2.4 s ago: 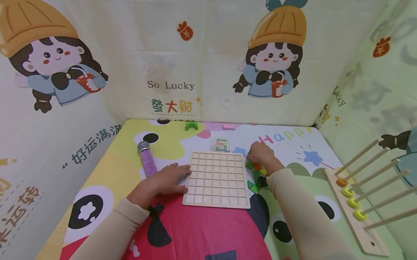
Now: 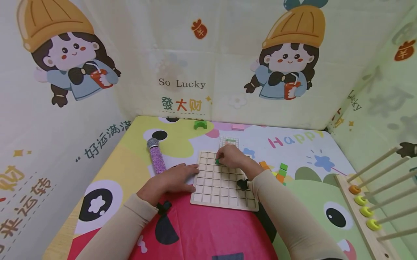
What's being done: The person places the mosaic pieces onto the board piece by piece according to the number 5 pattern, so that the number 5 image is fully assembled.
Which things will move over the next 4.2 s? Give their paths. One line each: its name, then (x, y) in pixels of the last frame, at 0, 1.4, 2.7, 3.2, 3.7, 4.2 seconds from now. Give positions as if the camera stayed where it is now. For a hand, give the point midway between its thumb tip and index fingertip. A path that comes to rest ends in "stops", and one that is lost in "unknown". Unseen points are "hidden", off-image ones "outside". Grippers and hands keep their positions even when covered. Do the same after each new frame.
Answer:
orange square mosaic piece: (263, 165) hidden hidden hidden (260, 161) (248, 159)
right hand: (218, 161) (237, 163) (264, 168) (263, 164) (260, 161) (249, 160)

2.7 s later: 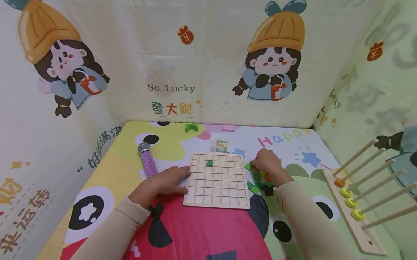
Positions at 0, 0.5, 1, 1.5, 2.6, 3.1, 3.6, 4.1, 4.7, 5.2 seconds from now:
orange square mosaic piece: hidden hidden (250, 160) (238, 159) (208, 166) (208, 168) stops
right hand: (254, 167) (253, 163) (250, 160) (239, 160) (209, 167) (207, 169) (208, 170) (208, 171) (228, 168) (246, 166)

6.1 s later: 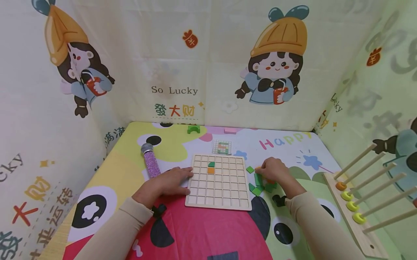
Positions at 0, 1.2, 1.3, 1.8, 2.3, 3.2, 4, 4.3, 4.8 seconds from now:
orange square mosaic piece: hidden (255, 166) (253, 166) (239, 168) (218, 172) (209, 176) stops
right hand: (260, 173) (256, 168) (254, 168) (240, 170) (219, 174) (210, 178) (217, 176) (229, 175) (252, 172)

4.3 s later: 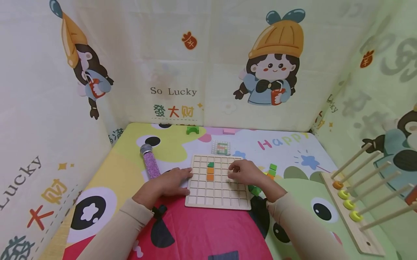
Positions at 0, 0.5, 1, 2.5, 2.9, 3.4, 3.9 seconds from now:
orange square mosaic piece: hidden hidden (271, 174) (259, 174) (242, 173) (223, 175) (217, 177)
right hand: (229, 174) (251, 171) (267, 179) (260, 176) (243, 175) (224, 177) (218, 178)

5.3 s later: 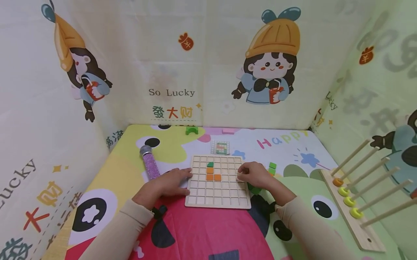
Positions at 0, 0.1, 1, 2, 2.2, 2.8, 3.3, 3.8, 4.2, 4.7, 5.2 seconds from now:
orange square mosaic piece: hidden hidden (268, 175) (269, 176) (268, 175) (252, 174) (233, 173) (225, 176) stops
right hand: (238, 177) (243, 176) (268, 177) (271, 178) (269, 178) (252, 177) (233, 175) (225, 177) (225, 178) (223, 178) (230, 178)

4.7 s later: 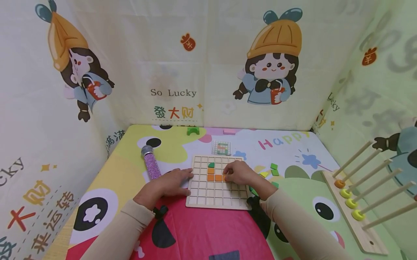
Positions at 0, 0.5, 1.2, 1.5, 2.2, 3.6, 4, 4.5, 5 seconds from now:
light green square mosaic piece: (249, 171) (249, 171) (249, 171) (249, 171) (251, 170) (217, 165) stops
right hand: (224, 179) (231, 179) (255, 171) (250, 172) (251, 171) (219, 164) (218, 165) (218, 166) (226, 167)

